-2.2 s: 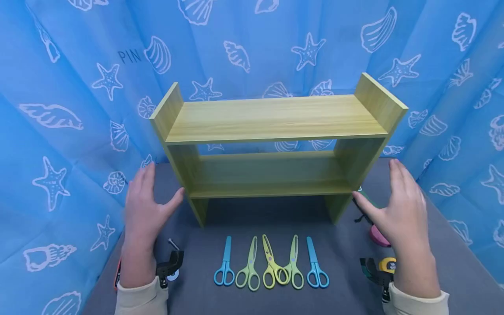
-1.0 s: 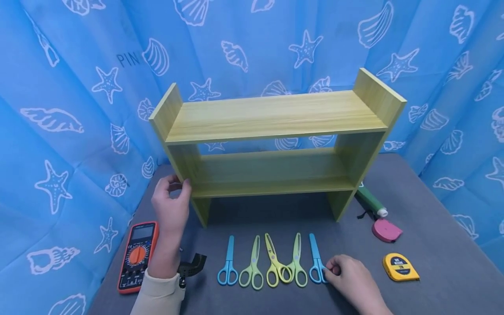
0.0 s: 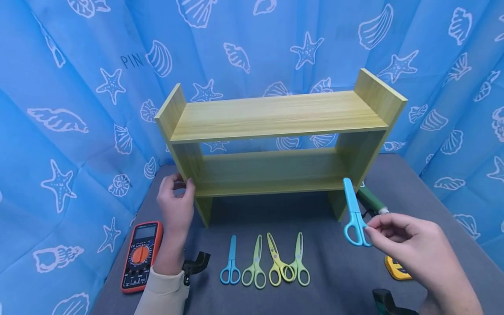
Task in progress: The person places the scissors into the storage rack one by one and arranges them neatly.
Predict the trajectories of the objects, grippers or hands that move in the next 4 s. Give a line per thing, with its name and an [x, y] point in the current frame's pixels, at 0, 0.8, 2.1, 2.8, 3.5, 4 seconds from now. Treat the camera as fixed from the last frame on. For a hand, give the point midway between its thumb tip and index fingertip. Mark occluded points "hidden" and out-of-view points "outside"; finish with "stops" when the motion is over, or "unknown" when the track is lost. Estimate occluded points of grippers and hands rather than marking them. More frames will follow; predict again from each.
blue scissors: [355, 216] [336, 107] [197, 112] [191, 117] stops
right hand: [372, 229] [353, 118] [211, 116] [214, 111] [270, 132] [298, 184]

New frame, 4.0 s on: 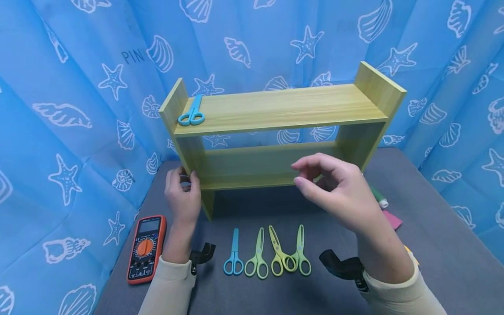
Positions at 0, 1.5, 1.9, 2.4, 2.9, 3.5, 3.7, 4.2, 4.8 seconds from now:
light green scissors: [299, 252] [300, 253] [311, 249] [337, 222] [356, 189] [344, 130] [323, 108] [261, 78] [224, 109]
right hand: [299, 176] [313, 265] [327, 261] [354, 234] [376, 200] [365, 140] [343, 116] [280, 84] [248, 110]

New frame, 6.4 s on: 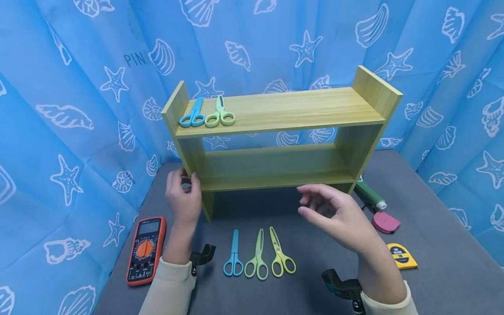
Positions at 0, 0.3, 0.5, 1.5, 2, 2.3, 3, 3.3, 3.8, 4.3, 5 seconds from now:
yellow scissors: [279, 253] [279, 253] [279, 253] [279, 254] [296, 245] [311, 232] [333, 194] [319, 145] [270, 102] [249, 109] [250, 109]
right hand: [304, 202] [306, 224] [305, 236] [295, 264] [311, 255] [326, 243] [352, 203] [339, 154] [290, 109] [271, 113] [277, 104]

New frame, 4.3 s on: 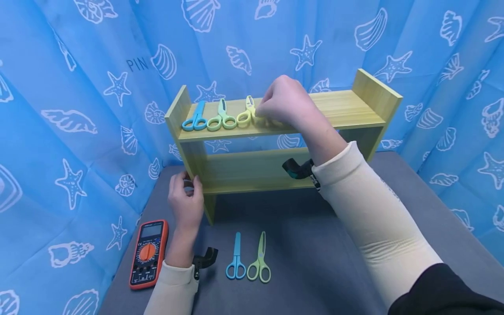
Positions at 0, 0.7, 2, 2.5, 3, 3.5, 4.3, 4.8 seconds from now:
light green scissors: [261, 259] [261, 259] [261, 259] [261, 259] [260, 259] [280, 254] [325, 230] [340, 163]
right hand: [272, 116] [278, 107] [284, 233] [272, 271] [276, 272] [297, 264] [342, 239] [359, 172]

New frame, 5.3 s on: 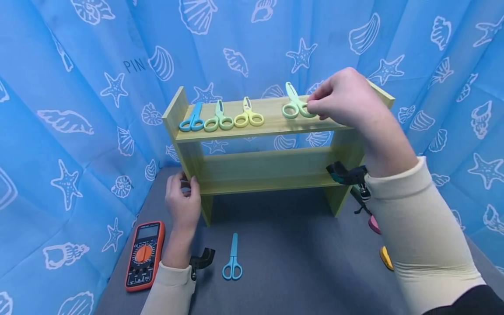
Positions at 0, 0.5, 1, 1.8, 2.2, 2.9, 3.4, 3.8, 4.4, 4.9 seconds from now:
light green scissors: [296, 103] [278, 111] stops
blue scissors: [233, 259] [233, 259] [233, 259] [233, 259] [233, 259] [233, 258] [238, 256] [261, 250] [306, 229] [341, 199]
right hand: [314, 108] [296, 114] [310, 104] [319, 172] [279, 218] [242, 265] [253, 266] [276, 258] [321, 238] [359, 209]

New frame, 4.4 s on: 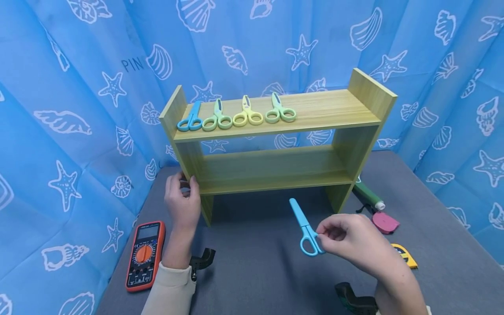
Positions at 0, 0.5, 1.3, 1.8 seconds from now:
blue scissors: [307, 230] [342, 199] [345, 96] [308, 103]
right hand: [323, 238] [362, 210] [364, 99] [329, 105]

